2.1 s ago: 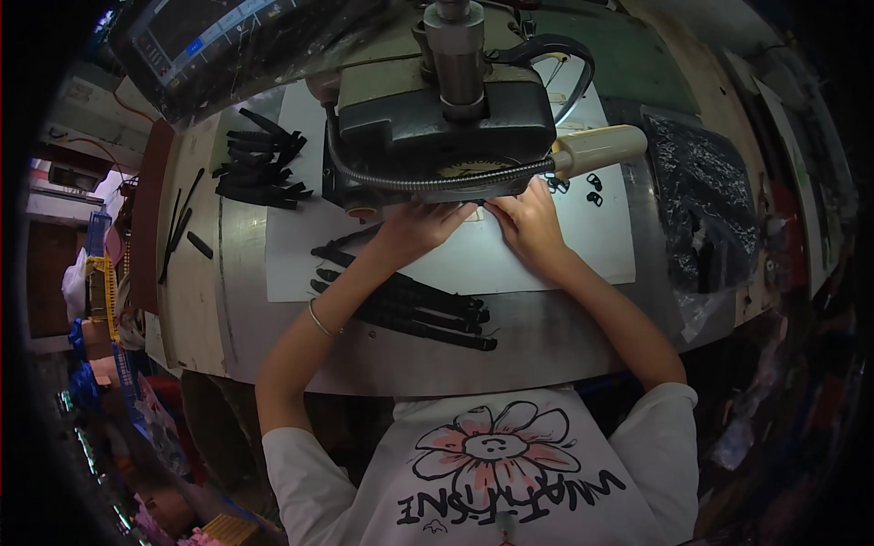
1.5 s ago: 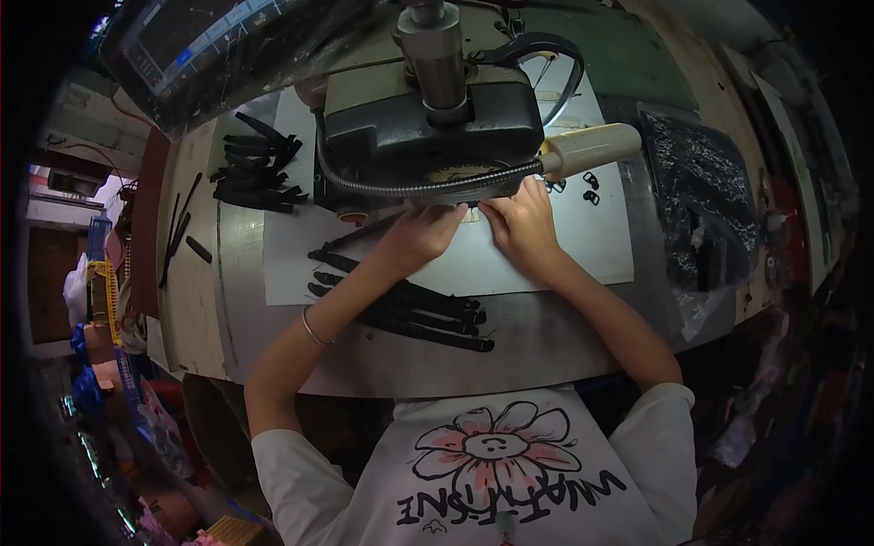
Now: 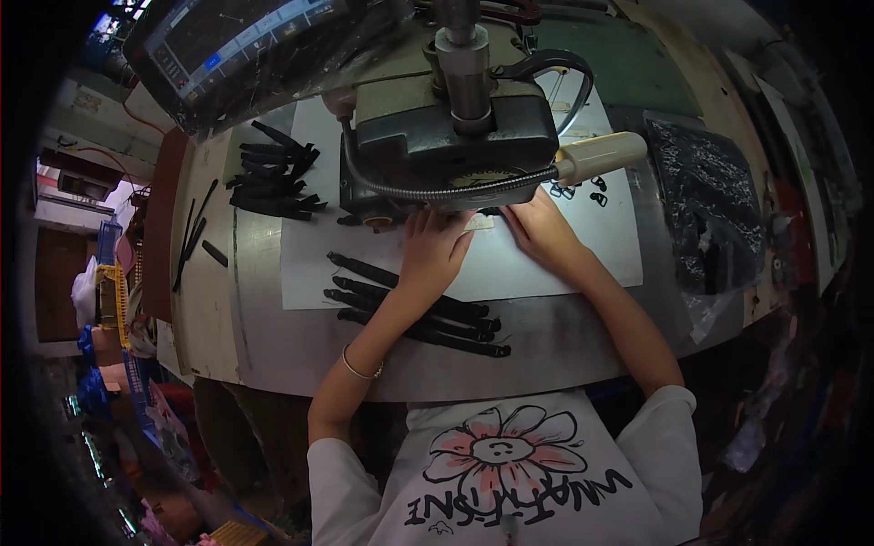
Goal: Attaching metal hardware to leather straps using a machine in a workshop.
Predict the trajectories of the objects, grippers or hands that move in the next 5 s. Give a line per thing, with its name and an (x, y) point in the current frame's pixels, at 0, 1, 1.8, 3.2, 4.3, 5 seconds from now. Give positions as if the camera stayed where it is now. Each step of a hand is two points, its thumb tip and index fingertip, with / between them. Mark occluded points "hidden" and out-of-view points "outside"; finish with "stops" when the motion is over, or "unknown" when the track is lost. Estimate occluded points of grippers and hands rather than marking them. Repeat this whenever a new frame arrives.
black strap: (417, 216) (381, 275) (413, 282) stops
black strap: hidden (305, 214) (330, 244) (441, 245) (432, 244) (425, 247)
small black metal buckle: hidden hidden hidden (557, 235) (506, 261) (495, 260)
left hand: (464, 237)/(472, 208) (325, 216)/(325, 208) (364, 243)/(371, 228) (536, 250)/(539, 250) (452, 256)/(439, 224) (464, 259)/(459, 244)
right hand: (500, 212)/(502, 203) (506, 306)/(498, 294) (468, 327)/(452, 304) (563, 237)/(563, 221) (511, 262)/(515, 256) (500, 264)/(504, 257)

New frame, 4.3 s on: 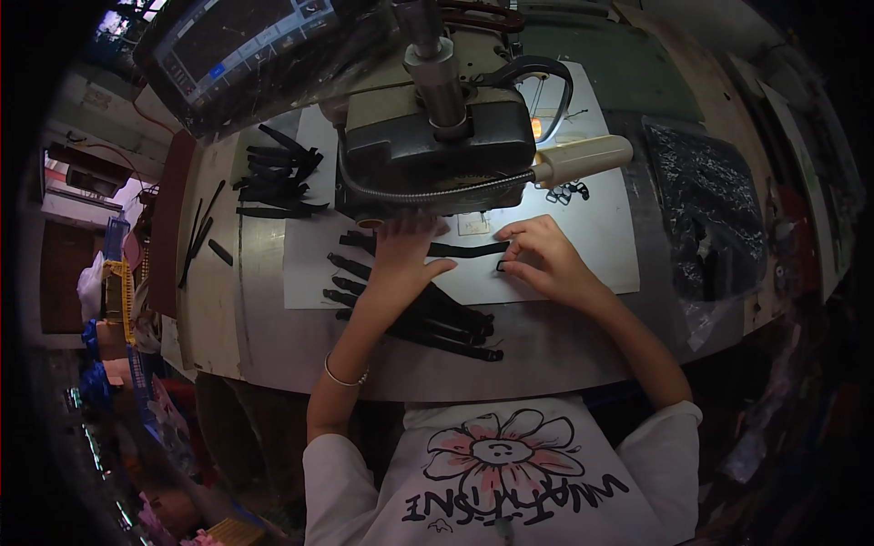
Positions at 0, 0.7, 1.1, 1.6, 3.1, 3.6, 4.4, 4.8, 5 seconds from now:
black strap: (430, 248) (424, 251) (424, 247) (421, 249) (414, 241) (412, 242) (415, 231) stops
small black metal buckle: (503, 266) (492, 265) (522, 234) (509, 241) (501, 251) (500, 252) (494, 214) (495, 213) hidden
left hand: (450, 260)/(438, 229) (462, 264)/(458, 249) (490, 247)/(483, 240) (495, 245)/(488, 242) (491, 261)/(484, 245) (491, 259)/(482, 250) (454, 234)/(473, 217) stops
right hand: (508, 267)/(512, 262) (497, 269)/(501, 263) (525, 236)/(530, 239) (514, 248)/(524, 249) (509, 256)/(506, 247) (507, 257)/(506, 249) (492, 209)/(501, 214) (498, 211)/(507, 201) (496, 210)/(500, 201)

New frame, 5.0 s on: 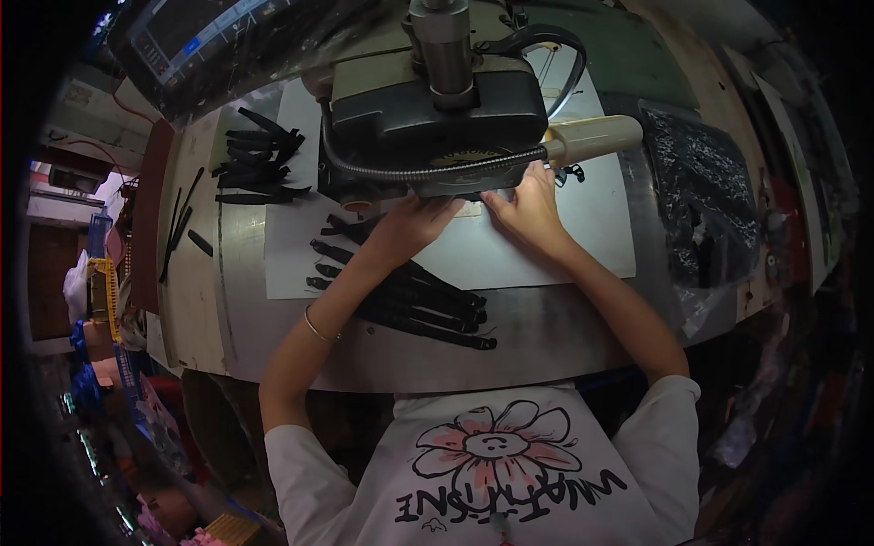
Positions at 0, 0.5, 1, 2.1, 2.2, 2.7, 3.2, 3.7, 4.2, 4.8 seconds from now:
black strap: (396, 216) (388, 210) (385, 221) (401, 210) (400, 211) (400, 211) (401, 207) (401, 211) (405, 212) (398, 243)
left hand: (442, 215)/(461, 197) (448, 216)/(462, 200) (447, 215)/(466, 195) (459, 231)/(471, 200) (460, 232)/(471, 200) (446, 238)/(461, 205) (444, 235)/(458, 201) (446, 237)/(460, 204) (410, 262)/(398, 255) (457, 267)/(478, 266)
right hand: (488, 192)/(491, 183) (486, 200)/(492, 194) (489, 201)/(488, 195) (505, 191)/(501, 181) (499, 196)/(496, 184) (493, 228)/(488, 200) (491, 229)/(488, 198) (494, 231)/(488, 201) (498, 206)/(506, 193) (406, 252)/(410, 238)

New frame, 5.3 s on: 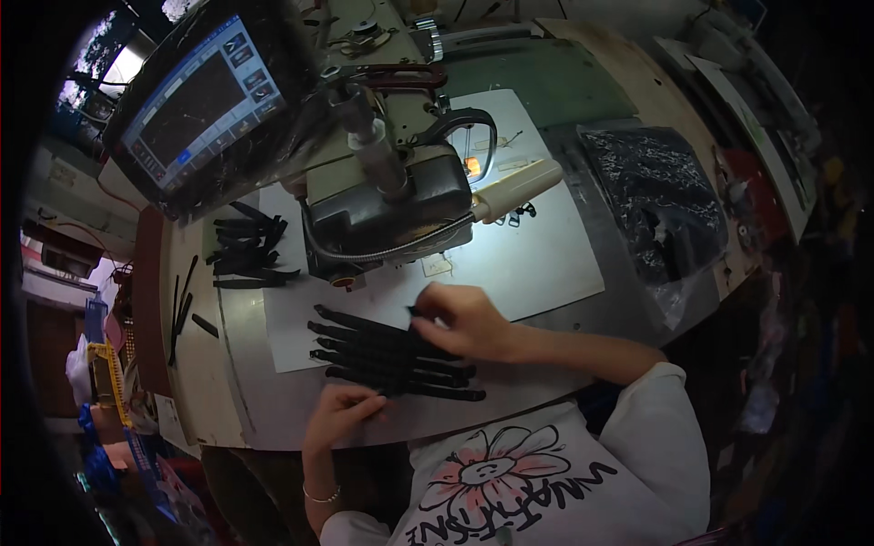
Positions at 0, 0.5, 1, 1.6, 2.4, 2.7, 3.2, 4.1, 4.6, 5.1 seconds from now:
black strap: (404, 358) (423, 292) (414, 295) (414, 295) (414, 295) (422, 294) (406, 293) stops
small black metal buckle: hidden (518, 213) (488, 275) (479, 282) (513, 316) (514, 277) (501, 267) (486, 273) stops
left hand: (381, 393)/(387, 399) (378, 302)/(369, 289) (474, 263)/(498, 275) (462, 299)/(468, 285) (496, 327)/(497, 310) (496, 287)/(484, 277) (477, 278)/(472, 276) (475, 287)/(470, 285) stops
right hand: (416, 319)/(422, 308) (518, 223)/(522, 213) (507, 280)/(501, 271) (485, 269)/(470, 276) (518, 315)/(517, 312) (521, 282)/(521, 276) (504, 274)/(511, 275) (491, 285)/(501, 282) (488, 289)/(498, 287) (487, 290)/(493, 285)

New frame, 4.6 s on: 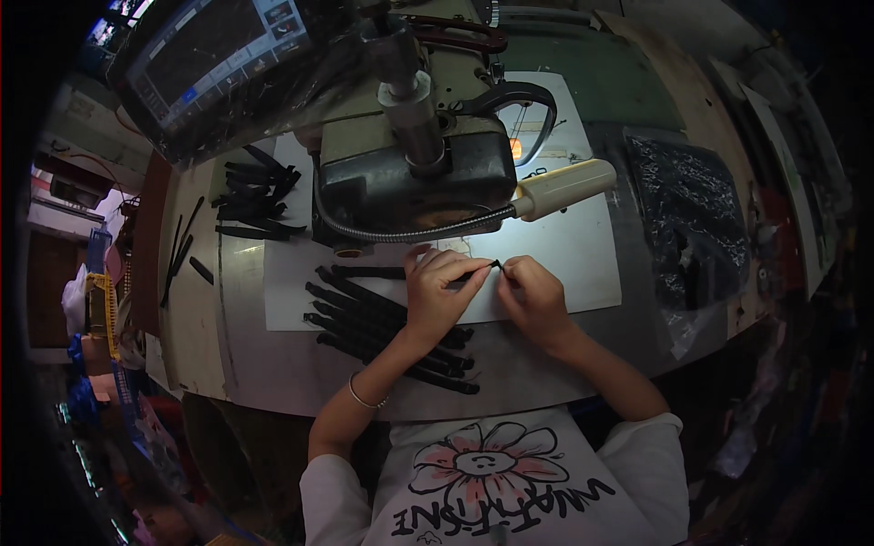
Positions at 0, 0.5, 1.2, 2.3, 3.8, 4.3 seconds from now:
black strap: (408, 273) (409, 272) (402, 273) (390, 248) stops
small black metal buckle: (497, 263) (496, 263) (483, 286) (475, 230) hidden hidden
left hand: (486, 274)/(484, 268) (487, 276)/(480, 273) (478, 294)/(472, 279) (432, 253)/(457, 232) (432, 272)/(453, 239) (427, 278)/(453, 246)
right hand: (501, 280)/(512, 279) (499, 280)/(507, 276) (489, 288)/(491, 279) (472, 225)/(483, 210) (474, 234)/(480, 231) (475, 236)/(479, 232)

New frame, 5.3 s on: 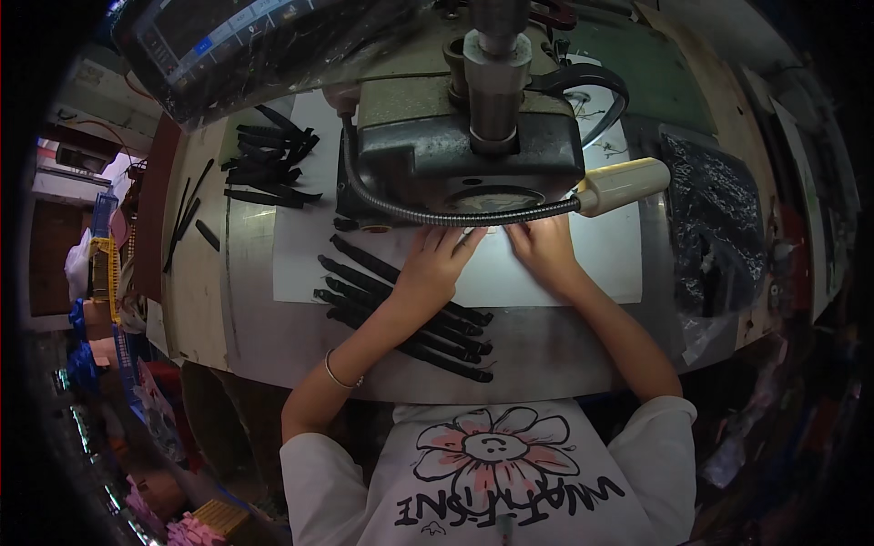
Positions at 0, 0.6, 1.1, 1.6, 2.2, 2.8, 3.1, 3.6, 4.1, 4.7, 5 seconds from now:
black strap: (412, 224) (418, 222) (414, 246) (408, 284) (413, 270) (421, 269) (429, 262) (433, 263) (473, 263) (537, 250) (548, 252)
black strap: (266, 198) (266, 198) (266, 198) (269, 196) (328, 225) (363, 239) stops
left hand: (452, 257)/(480, 226) (468, 236)/(471, 213) (437, 262)/(431, 243) (284, 204)/(284, 196) (327, 229)/(327, 220) (488, 270)/(485, 280) (494, 257)/(495, 265) (504, 256)/(500, 259) (493, 270)/(487, 268) (493, 263)/(514, 239) (505, 265)/(523, 238)
right hand: (504, 221)/(512, 217) (505, 221)/(506, 212) (502, 266)/(499, 259) (496, 310)/(494, 300) (490, 274)/(489, 279) (507, 260)/(501, 273) (516, 248)/(514, 253) (517, 257)/(521, 256) (534, 257)/(538, 248) (642, 230)/(632, 228) unknown

